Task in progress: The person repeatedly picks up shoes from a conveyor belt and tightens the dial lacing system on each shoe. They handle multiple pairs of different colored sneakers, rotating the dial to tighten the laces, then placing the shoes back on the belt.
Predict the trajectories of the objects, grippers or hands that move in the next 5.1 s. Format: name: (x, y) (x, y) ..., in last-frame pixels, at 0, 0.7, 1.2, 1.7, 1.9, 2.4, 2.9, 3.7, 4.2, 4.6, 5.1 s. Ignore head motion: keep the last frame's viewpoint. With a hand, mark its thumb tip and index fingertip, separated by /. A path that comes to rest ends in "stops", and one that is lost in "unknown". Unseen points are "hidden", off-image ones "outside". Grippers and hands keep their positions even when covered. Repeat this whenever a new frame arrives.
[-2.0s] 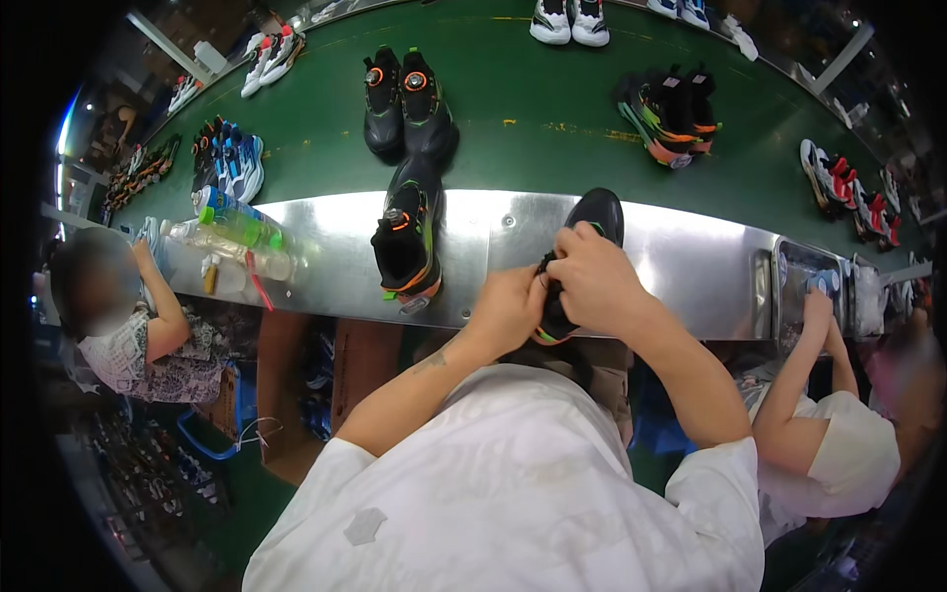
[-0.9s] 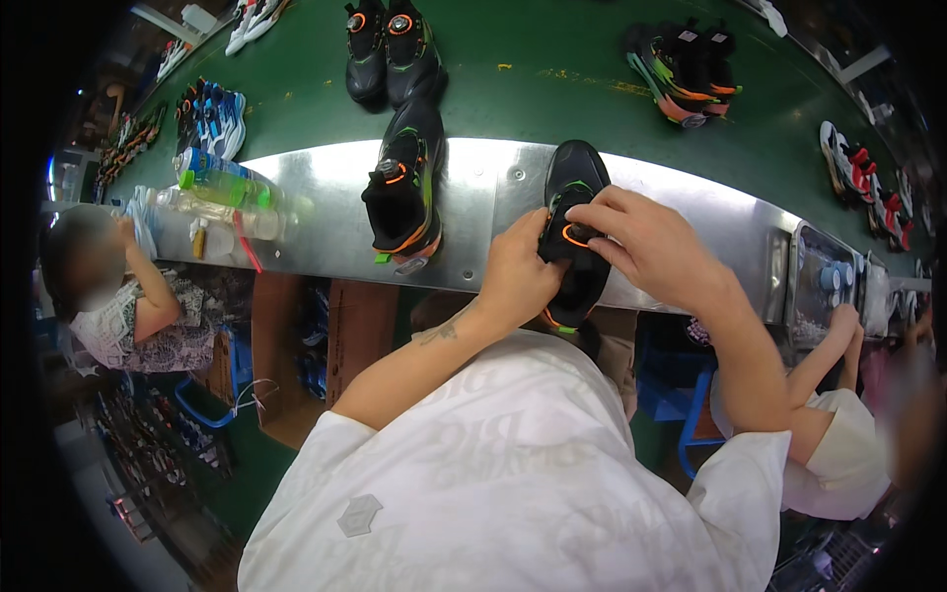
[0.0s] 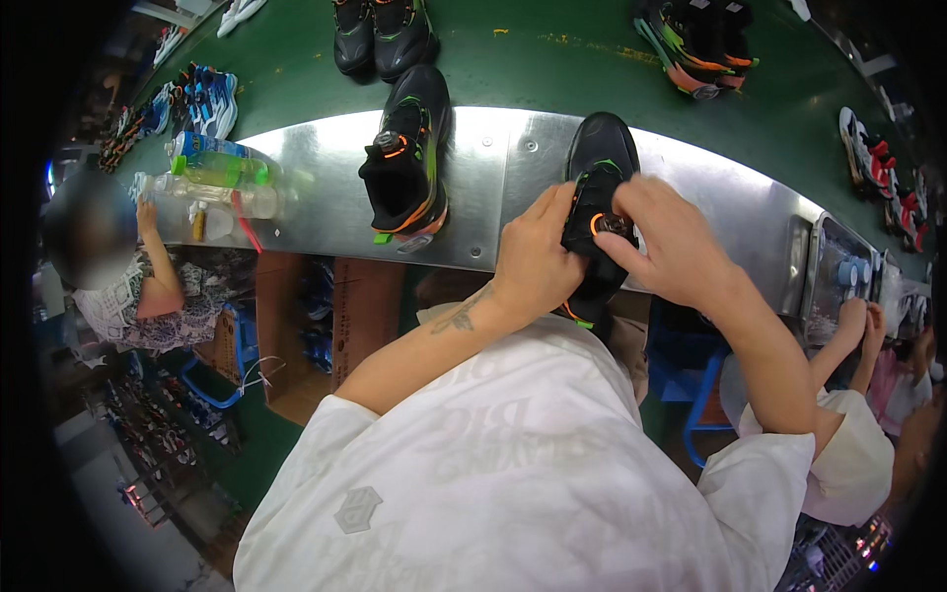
black sneaker with green and orange trim: (599, 215) (606, 214) (608, 213) (606, 213) (607, 213) (606, 214) (604, 214) (600, 200) (496, 76) outside outside
black sneaker with green and orange trim: (407, 160) (407, 160) (407, 160) (407, 160) (407, 160) (407, 160) (407, 160) (407, 160) (431, 108) (422, 3) (422, 3)
black sneaker with green and orange trim: (678, 47) (678, 47) (678, 47) (678, 47) (678, 47) (678, 47) (678, 47) (678, 47) (678, 47) outside (613, 85)
black sneaker with green and orange trim: (728, 41) (728, 41) (728, 41) (728, 41) (728, 41) (728, 41) (728, 41) (728, 41) (728, 41) outside (681, 80)
left hand: (581, 235)/(576, 198) (581, 239)/(580, 198) (584, 245)/(573, 217) (586, 242)/(575, 213) (588, 242)/(573, 216) (587, 242)/(572, 214) (576, 246)/(568, 213) (356, 159)/(361, 130) (398, 157)/(415, 155) (419, 174)/(418, 164) (429, 163)/(423, 155)
right hand: (600, 230)/(630, 224) (595, 241)/(616, 224) (595, 242)/(624, 230) (587, 240)/(622, 232) (596, 243)/(633, 250) (611, 246)/(621, 225) (582, 246)/(617, 226) (558, 317)/(528, 254) (469, 175)/(479, 144) (558, 26)/(569, 4) (633, 156)/(647, 121)

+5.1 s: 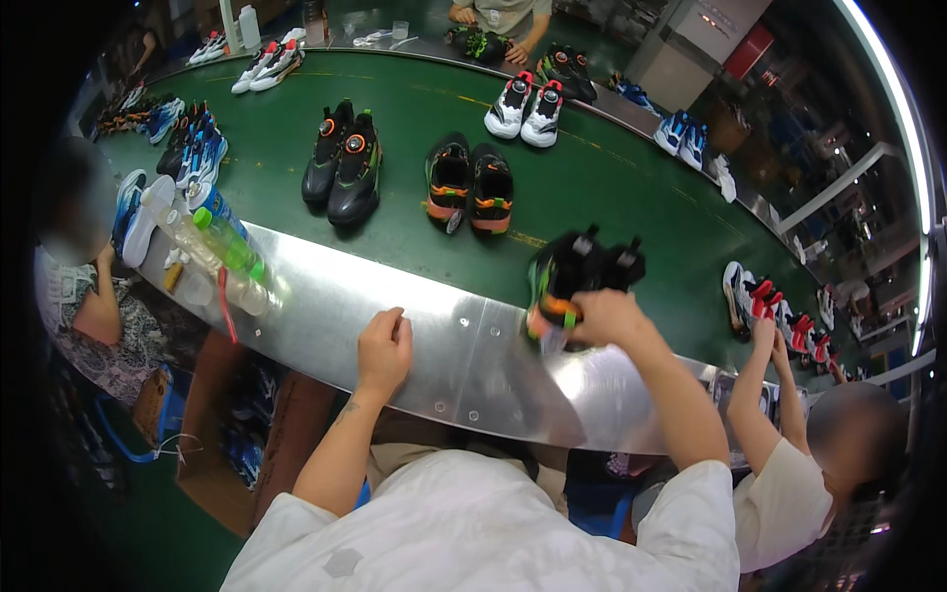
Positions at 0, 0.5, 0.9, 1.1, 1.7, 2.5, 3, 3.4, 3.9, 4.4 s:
black sneaker with green and orange trim: (559, 289) (556, 367) (536, 390) (540, 392) (537, 389) (534, 397) stops
black sneaker with green and orange trim: (610, 284) (638, 395) (649, 400) stops
left hand: (405, 320)/(402, 311) (546, 393)/(532, 378) (515, 402)/(517, 391) (516, 397)/(522, 386) (545, 428)/(559, 419) (521, 410)/(532, 380) (511, 411)/(529, 382) stops
right hand: (562, 341)/(577, 313) (602, 459)/(609, 407) (543, 407)/(532, 388) (538, 416)/(523, 407) (547, 425)/(559, 422) (524, 397)/(541, 392) (536, 402)/(547, 390) (543, 414)/(565, 402) (548, 410)/(567, 406) (537, 414)/(553, 402)

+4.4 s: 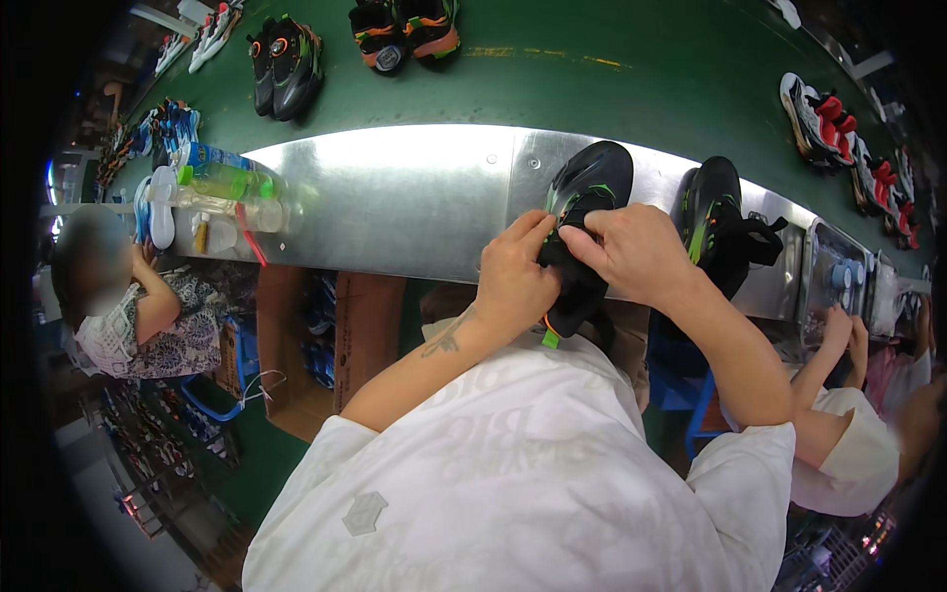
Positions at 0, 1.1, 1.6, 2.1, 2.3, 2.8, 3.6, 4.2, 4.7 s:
black sneaker with green and orange trim: (583, 240) (576, 242) (575, 243) (582, 243) (582, 243) (581, 244) (575, 238) (450, 167) (450, 167)
black sneaker with green and orange trim: (721, 232) (721, 232) (721, 232) (721, 232) (721, 232) (721, 232) (721, 232) (704, 230) (629, 215)
left hand: (552, 257)/(558, 219) (560, 267)/(554, 209) (560, 270)/(554, 212) (559, 271)/(553, 209) (561, 274)/(554, 213) (554, 272)/(562, 206) (547, 281)/(557, 217) (408, 168)/(393, 109) (586, 236)/(580, 249)
right hand: (578, 256)/(598, 239) (573, 270)/(598, 251) (572, 268)/(604, 259) (598, 276)/(614, 263) (586, 275)/(602, 248) (580, 300)/(606, 258) (582, 286)/(607, 223) (716, 221)/(714, 201) (623, 239)/(606, 220)

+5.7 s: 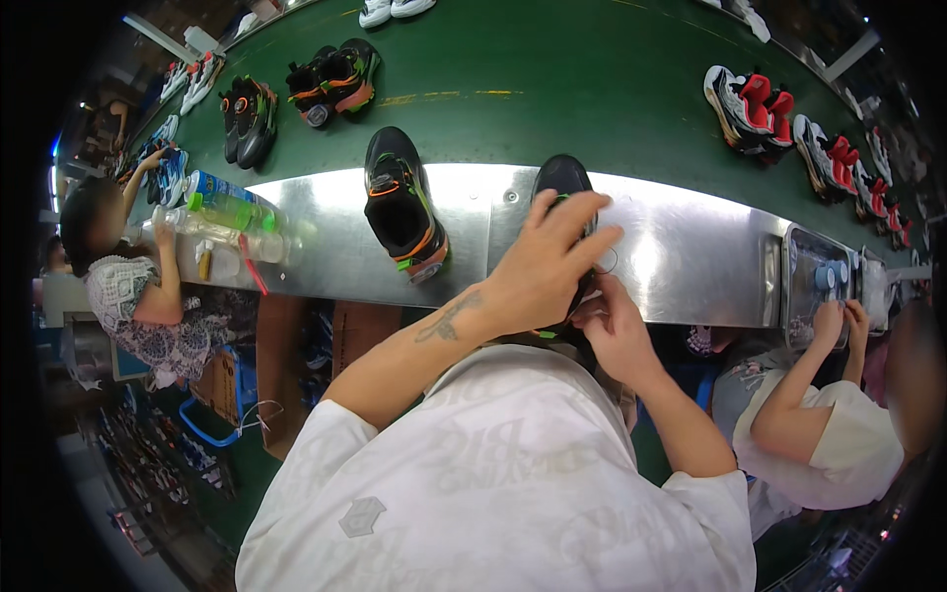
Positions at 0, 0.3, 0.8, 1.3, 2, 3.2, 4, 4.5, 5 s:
left hand: (574, 272)/(615, 225) (550, 273)/(540, 238) (536, 268)/(540, 238) (538, 277)/(536, 225) (538, 275)/(537, 225) (538, 280)/(541, 226) (533, 277)/(535, 226) stops
right hand: (587, 306)/(583, 270) (594, 239)/(574, 214) (553, 259)/(576, 243) (558, 262)/(592, 259) (560, 267)/(582, 254) (554, 274)/(577, 252) (548, 267)/(573, 258) (549, 271)/(572, 261) (536, 269)/(580, 267)

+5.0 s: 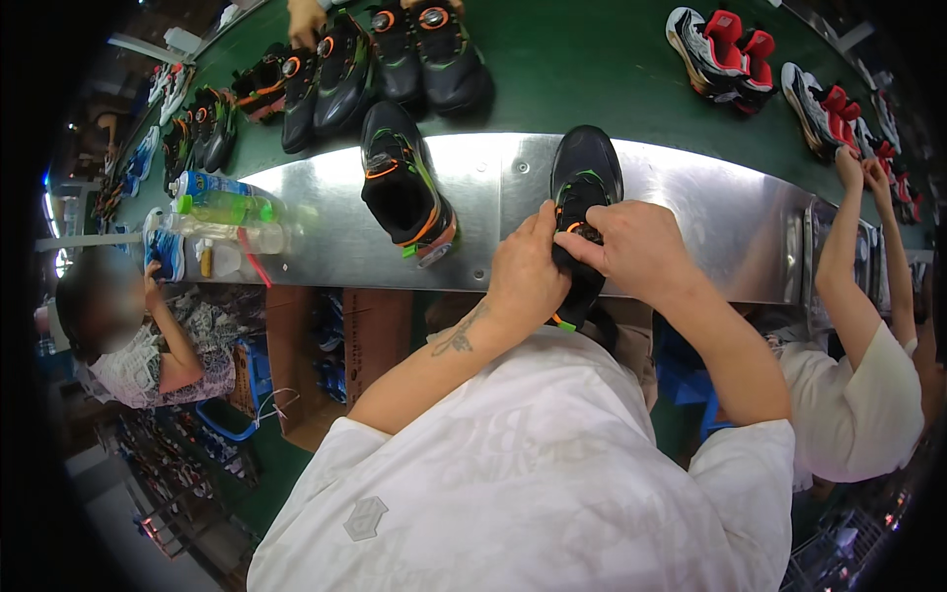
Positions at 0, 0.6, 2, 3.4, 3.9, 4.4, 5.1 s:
black sneaker with green and orange trim: (405, 184) (405, 184) (605, 95) (571, 25) stops
black sneaker with green and orange trim: (584, 223) (592, 230) (695, 74) (624, 25) stops
white sneaker with red lining: (703, 56) (703, 56) (703, 56) (620, 184) (635, 248) (653, 253) (621, 258)
white sneaker with red lining: (746, 67) (746, 67) (746, 67) (748, 226) (776, 248) stops
left hand: (557, 255)/(549, 201) (556, 247)/(553, 216) (472, 175)/(469, 169) (622, 209)/(594, 185) (615, 259)/(615, 255) (650, 254)/(688, 230) (617, 271)/(588, 199)
right hand: (559, 245)/(604, 241) (583, 267)/(612, 231) (602, 163)/(623, 136) (703, 290)/(712, 225) (651, 272)/(637, 248) (650, 297)/(679, 251) (664, 307)/(664, 303)

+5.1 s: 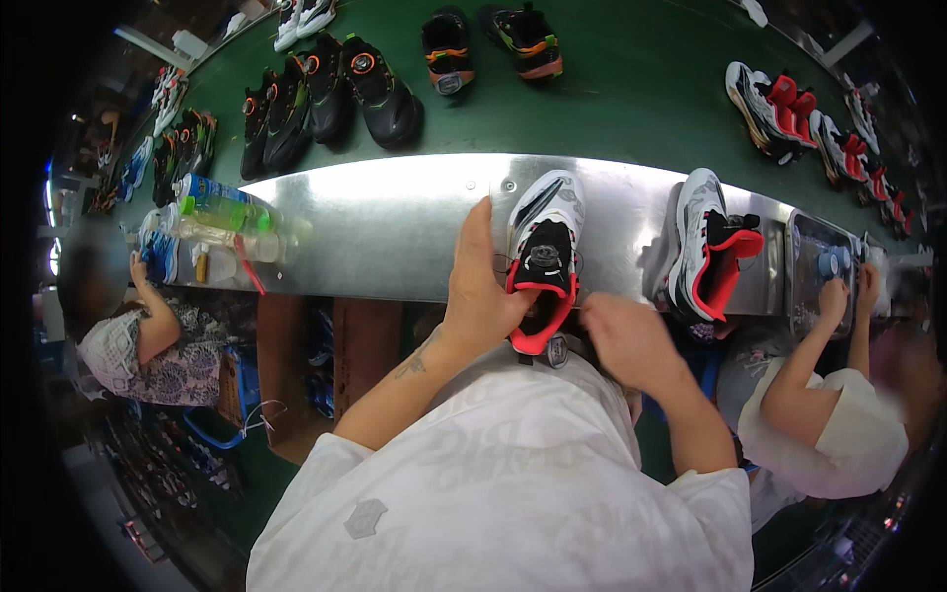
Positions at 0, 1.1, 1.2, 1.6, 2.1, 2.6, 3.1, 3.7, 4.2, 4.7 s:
white sneaker with red lining: (545, 263) (558, 253) (555, 255) (577, 226) (549, 263) (555, 270) (556, 269) (566, 271) stops
left hand: (540, 276)/(499, 205) (527, 269)/(533, 229) (528, 265)/(533, 227) (556, 255)/(549, 237) (539, 281)/(541, 225) (535, 293)/(542, 243) (536, 294)/(543, 245) stops
right hand: (590, 311)/(593, 308) (558, 272)/(569, 243) (559, 281)/(564, 235) (588, 235)/(597, 207) (568, 279)/(564, 247) (540, 291)/(555, 266) (540, 289)/(560, 267) (542, 291)/(574, 274) (552, 303)/(569, 279) (537, 279)/(570, 282)

